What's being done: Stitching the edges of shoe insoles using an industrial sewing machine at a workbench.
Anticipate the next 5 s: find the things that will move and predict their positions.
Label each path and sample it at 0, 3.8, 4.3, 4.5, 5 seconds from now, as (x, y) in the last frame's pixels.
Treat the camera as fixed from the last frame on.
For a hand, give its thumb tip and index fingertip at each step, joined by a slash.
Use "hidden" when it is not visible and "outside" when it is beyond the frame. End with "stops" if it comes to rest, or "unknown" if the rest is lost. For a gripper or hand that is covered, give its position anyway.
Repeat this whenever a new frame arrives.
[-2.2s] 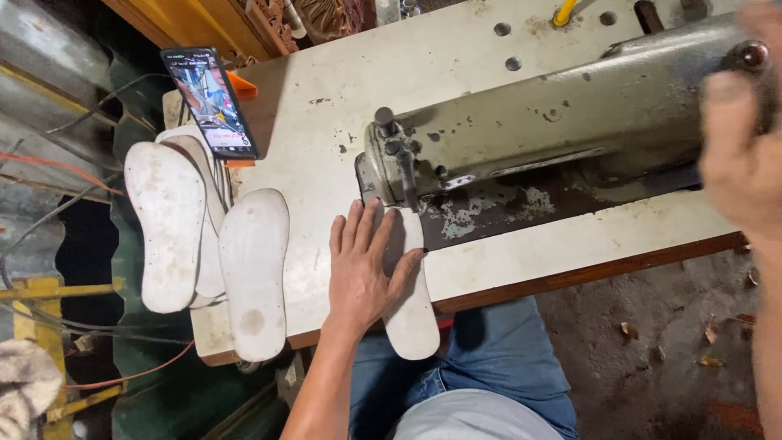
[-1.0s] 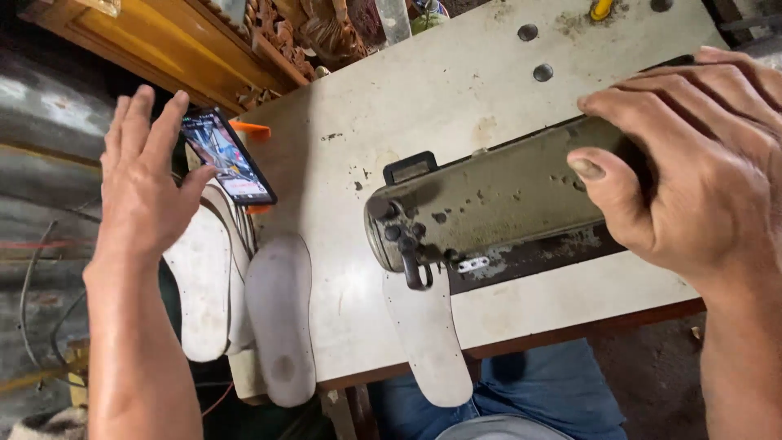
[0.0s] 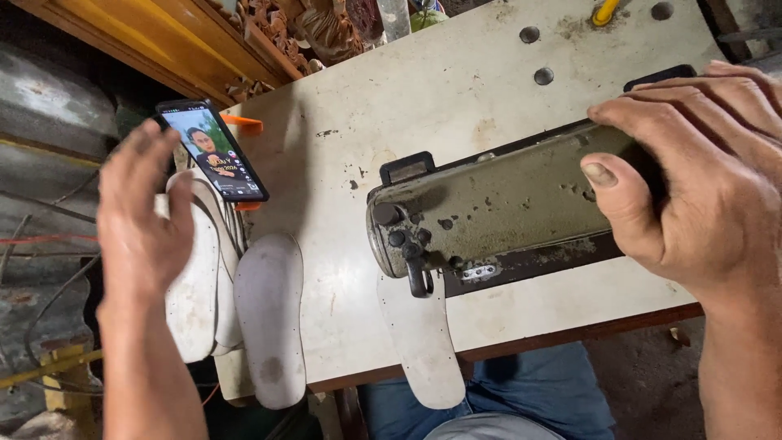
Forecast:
white insole: (418, 320) (419, 307) (427, 290) (424, 281) (417, 268)
left hand: (183, 170)/(171, 130) (412, 297)/(394, 266) (408, 283)/(388, 268) (416, 301)/(392, 267) (416, 296)/(389, 274)
right hand: (586, 166)/(597, 113) outside (458, 355)/(449, 304) (453, 351)/(445, 299) (447, 335)/(442, 278)

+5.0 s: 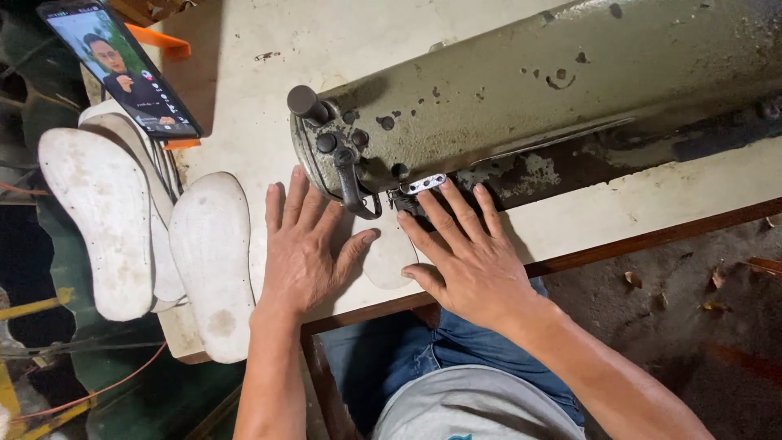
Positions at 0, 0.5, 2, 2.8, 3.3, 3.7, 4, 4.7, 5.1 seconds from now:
white insole: (370, 202) (366, 184) (352, 148) (338, 129) (305, 150) (305, 172) (303, 224) (327, 248) (333, 244)
white insole with brown heel spot: (213, 265) (213, 265) (213, 265) (213, 265) (213, 265) (213, 265) (222, 293) (254, 329) (281, 340)
left hand: (371, 233)/(343, 213) (358, 217)/(339, 190) (332, 179)/(328, 130) (308, 176)/(314, 126) (324, 195)/(298, 147) (325, 202)/(295, 165) (332, 248)/(303, 226) (338, 297)/(318, 253) (315, 339)/(313, 289)
right hand: (405, 274)/(399, 212) (398, 269)/(397, 202) (394, 251)/(397, 199) (395, 247)/(398, 201) (394, 246)/(399, 198) (395, 247)/(398, 199) stops

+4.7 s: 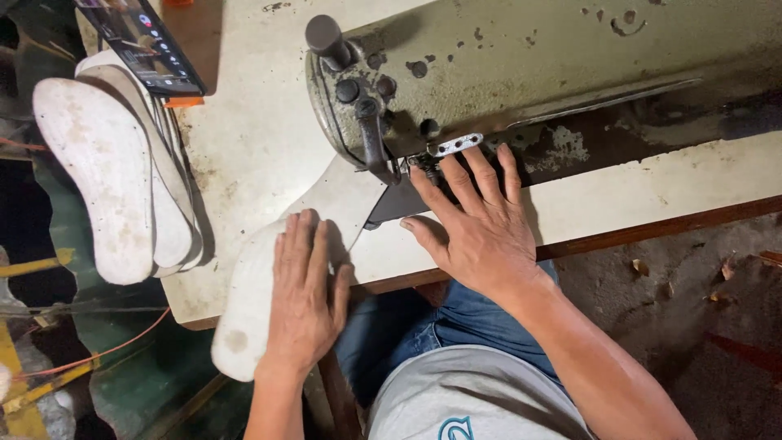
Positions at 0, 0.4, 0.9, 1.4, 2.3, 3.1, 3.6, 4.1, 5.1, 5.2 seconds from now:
white insole: (335, 218) (341, 213) (333, 218) (373, 212) (396, 264) (392, 239) (390, 229) (388, 217) (386, 194) (385, 192)
white insole with brown heel spot: (258, 297) (285, 309) (203, 252) (107, 184) stops
left hand: (345, 269)/(325, 223) (319, 310)/(319, 260) (68, 260)/(27, 208) (377, 235)/(351, 168) (410, 299)/(387, 231) (395, 259)/(378, 194) (392, 248)/(367, 178) (395, 234)/(358, 188) (382, 214)/(361, 159) (381, 212)/(359, 170)
right hand: (405, 223)/(413, 168) (411, 225)/(415, 169) (351, 308)/(334, 240) (393, 294)/(384, 228) (411, 308)/(399, 242) (405, 292)/(400, 221) (404, 290)/(402, 217) (405, 288)/(402, 218) (405, 273)/(403, 204) (404, 273)/(403, 203)

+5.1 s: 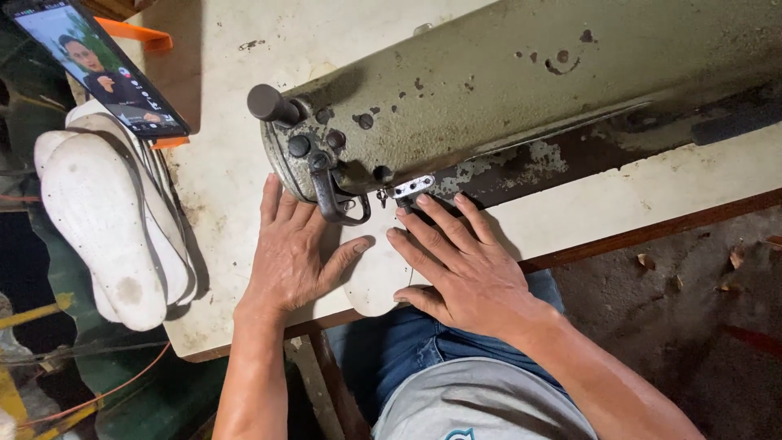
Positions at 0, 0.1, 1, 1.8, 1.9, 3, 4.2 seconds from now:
white insole: (369, 221) (369, 219) (361, 198) (358, 181) (355, 177) (340, 148) (320, 146)
left hand: (367, 241)/(343, 188) (366, 239)/(342, 198) (346, 219)/(336, 192) (350, 214)/(342, 194) (349, 210)/(346, 175) (357, 217)/(341, 157) (357, 219)/(338, 154)
right hand: (394, 297)/(385, 230) (394, 297)/(386, 229) (394, 280)/(396, 217) (390, 269)/(395, 203) (390, 268)/(394, 204) (385, 262)/(389, 202) (386, 262)/(389, 199)

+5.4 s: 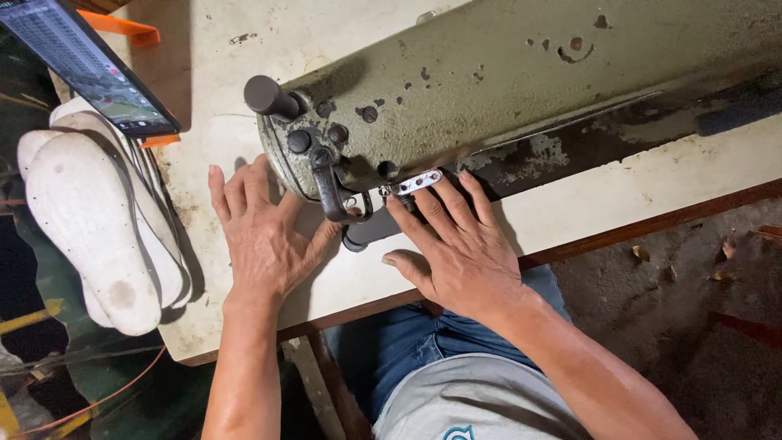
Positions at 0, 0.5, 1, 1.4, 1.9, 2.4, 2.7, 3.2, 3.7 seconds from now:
white insole: (291, 171) (288, 186) (290, 216) (308, 244) (367, 261) (377, 248) (379, 240) (375, 227) (371, 216)
left hand: (343, 210)/(300, 200) (339, 212)/(300, 180) (336, 238)/(306, 204) (341, 252)/(317, 215) (376, 293)/(356, 259) (366, 279)/(355, 249) (371, 282)/(347, 230) (366, 270)/(341, 217) (359, 258)/(336, 206)
right hand: (386, 257)/(389, 195) (387, 258)/(389, 196) (388, 259)/(389, 197) (387, 259)/(390, 196) (393, 251)/(392, 197) (396, 248)/(396, 195) stops

